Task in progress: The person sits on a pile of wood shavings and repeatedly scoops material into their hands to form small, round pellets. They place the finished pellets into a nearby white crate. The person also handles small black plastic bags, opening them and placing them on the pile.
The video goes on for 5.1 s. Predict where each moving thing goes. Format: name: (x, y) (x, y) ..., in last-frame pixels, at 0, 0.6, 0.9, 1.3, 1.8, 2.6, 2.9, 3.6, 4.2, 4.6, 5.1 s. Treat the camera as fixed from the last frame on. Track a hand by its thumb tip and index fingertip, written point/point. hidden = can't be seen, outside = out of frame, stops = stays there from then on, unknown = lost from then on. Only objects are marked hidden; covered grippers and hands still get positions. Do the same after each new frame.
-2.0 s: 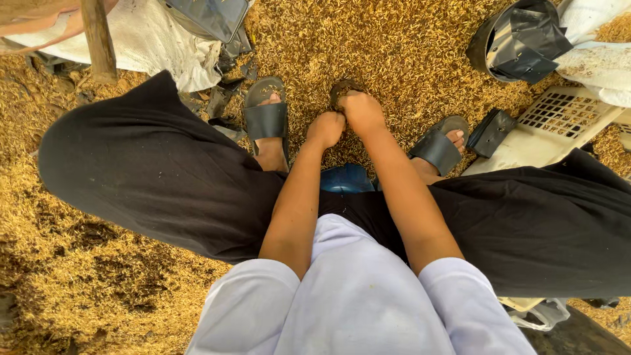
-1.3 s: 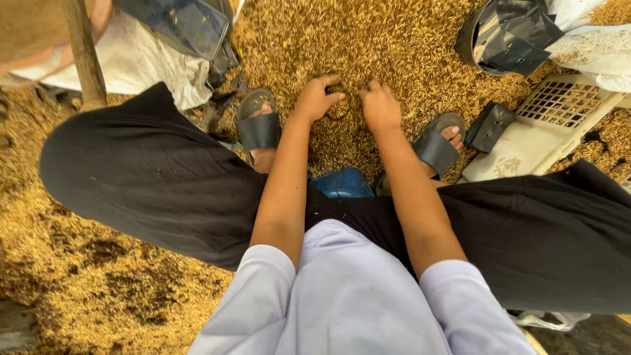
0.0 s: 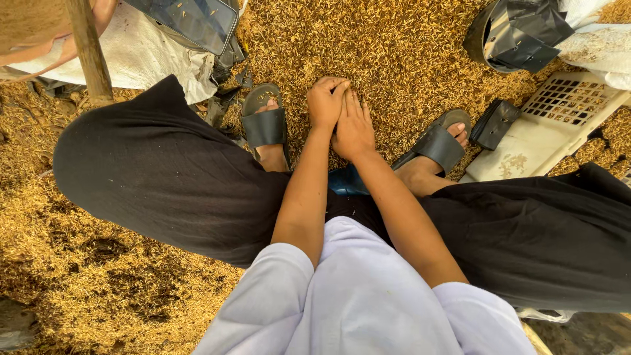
small black plastic planting bag: (337, 99) (348, 108) (352, 105) (350, 107) (346, 105) (347, 98) (342, 98) (344, 104) (341, 102) (345, 101) (337, 108)
left hand: (348, 78)/(346, 76) (350, 95)/(337, 79) (342, 82)/(334, 81) (337, 91)/(333, 92) (336, 93)/(327, 104) (340, 87)/(331, 89) (338, 88)/(332, 90) (338, 106)/(326, 111) (340, 103)/(333, 103) (357, 90)/(350, 75) (329, 99)/(323, 95)
right hand: (334, 134)/(347, 89) (369, 119)/(370, 95) (365, 105)/(367, 86) (369, 101)/(374, 87) (370, 93)/(371, 82) (355, 108)/(359, 83) (342, 131)/(341, 95) (359, 117)/(358, 103) (344, 110)/(344, 106) (354, 98)/(360, 94) (350, 102)/(357, 96)

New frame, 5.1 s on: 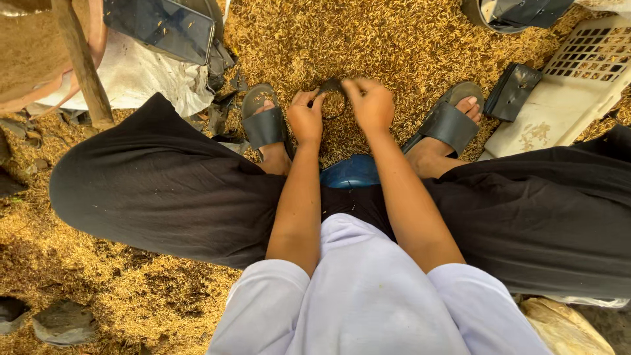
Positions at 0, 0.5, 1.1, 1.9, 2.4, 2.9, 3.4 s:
left hand: (323, 90)/(316, 86) (323, 86)/(320, 73) (344, 82)/(343, 78) (325, 87)/(318, 93) (330, 85)/(314, 66) (340, 87)/(328, 72) (317, 81)/(316, 92)
right hand: (343, 89)/(351, 83) (347, 96)/(351, 83) (329, 124)/(341, 88) (322, 127)/(326, 88) (342, 78)/(342, 65) (354, 104)/(356, 92) (341, 96)/(347, 86)

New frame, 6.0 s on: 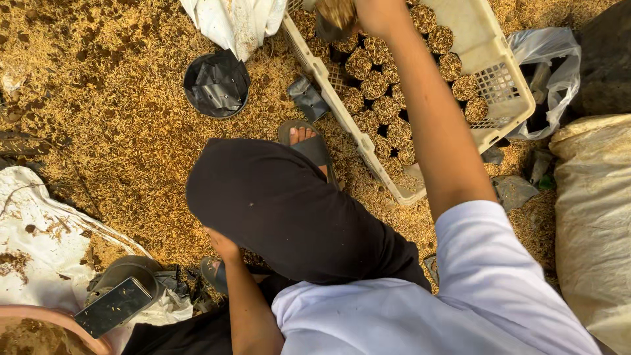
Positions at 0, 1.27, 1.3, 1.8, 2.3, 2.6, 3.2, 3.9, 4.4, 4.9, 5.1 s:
small black plastic planting bag: (335, 17) (341, 67) (340, 68) (336, 64) (332, 55) (334, 61) (332, 54) stops
small black bag filled with shavings: (376, 48) (376, 48) (376, 48) (376, 48) (376, 48) (376, 48) (359, 43) (351, 38) (345, 42) (330, 46) (330, 46)
left hand: (198, 226)/(216, 212) (230, 210)/(236, 207) (230, 211)/(236, 207) (233, 218)/(236, 215) unknown
right hand: outside/(356, 17) (354, 77)/(360, 90) (354, 78)/(360, 91) (328, 75)/(338, 60) (354, 88)/(345, 71) (359, 92)/(348, 70) (362, 74)/(365, 50) (345, 71)/(352, 66) (354, 69)/(356, 73) (347, 105)/(338, 79) (344, 87)/(337, 66)

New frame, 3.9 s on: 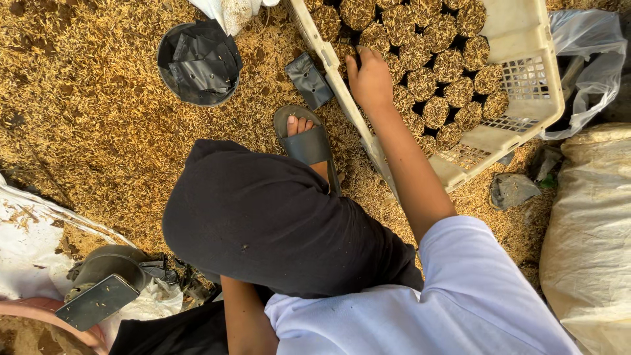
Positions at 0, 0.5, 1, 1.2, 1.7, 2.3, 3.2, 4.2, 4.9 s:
small black bag filled with shavings: (373, 42) (364, 47) (350, 64) (350, 64) (350, 64) hidden hidden hidden hidden
small black plastic planting bag: hidden hidden hidden hidden (214, 47) (188, 8) (151, 178) (149, 190) (145, 201)
right hand: (352, 57)/(360, 50) (362, 52)/(364, 57) (351, 95)/(343, 63) (351, 79)/(344, 51) (228, 88)/(222, 68) (193, 23)/(197, 2) (158, 185)/(169, 179) (162, 192)/(155, 180) (160, 195)/(159, 188)

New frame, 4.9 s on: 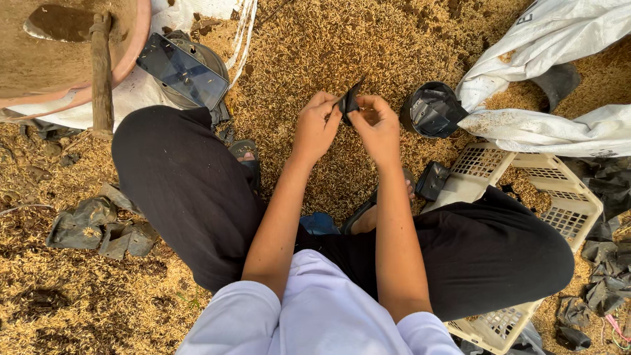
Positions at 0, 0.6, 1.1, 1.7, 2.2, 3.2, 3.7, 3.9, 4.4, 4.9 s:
small black plastic planting bag: (348, 102) (353, 107) (350, 109) (341, 111) (347, 107) (344, 115) (348, 115) (347, 119) (342, 131) (326, 131)
left hand: (340, 107)/(345, 103) (332, 107)/(339, 82) (338, 100)/(341, 84) (321, 105)/(329, 90) (336, 113)/(325, 75) (330, 117)/(332, 97) (336, 128)/(335, 116) (331, 128)/(332, 116) (332, 125)/(334, 118) (317, 139)/(323, 135)
right hand: (354, 111)/(357, 108) (371, 105)/(379, 104) (365, 106)/(370, 110) (358, 110)/(362, 95) (353, 107)/(376, 94) (358, 119)/(370, 108) (347, 129)/(369, 112) (353, 132)/(369, 119) (355, 136)/(364, 127) (357, 144)/(371, 152)

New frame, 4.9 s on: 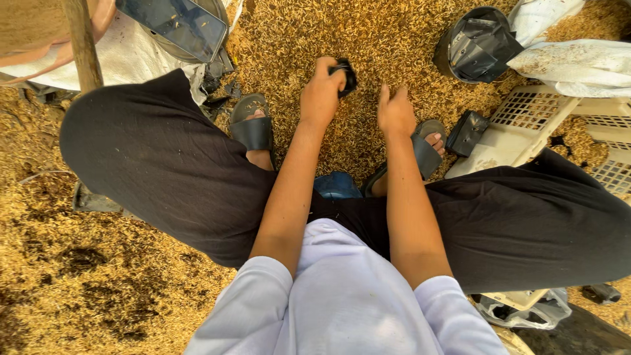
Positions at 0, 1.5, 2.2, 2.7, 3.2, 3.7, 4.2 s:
small black plastic planting bag: (343, 77) (311, 73) (334, 89) (288, 53) (270, 33) (251, 36) (236, 47)
left hand: (333, 87)/(339, 83) (300, 87)/(305, 65) (332, 100)/(332, 72) (289, 64)/(273, 38) (271, 48)/(250, 19) (251, 54)/(231, 20) (237, 64)/(220, 29)
right hand: (379, 91)/(395, 100) (333, 98)/(324, 76) (343, 82)/(339, 74) (332, 111)/(343, 97) (400, 16)/(392, 14) (309, 57)/(299, 37) (297, 43)/(276, 22)

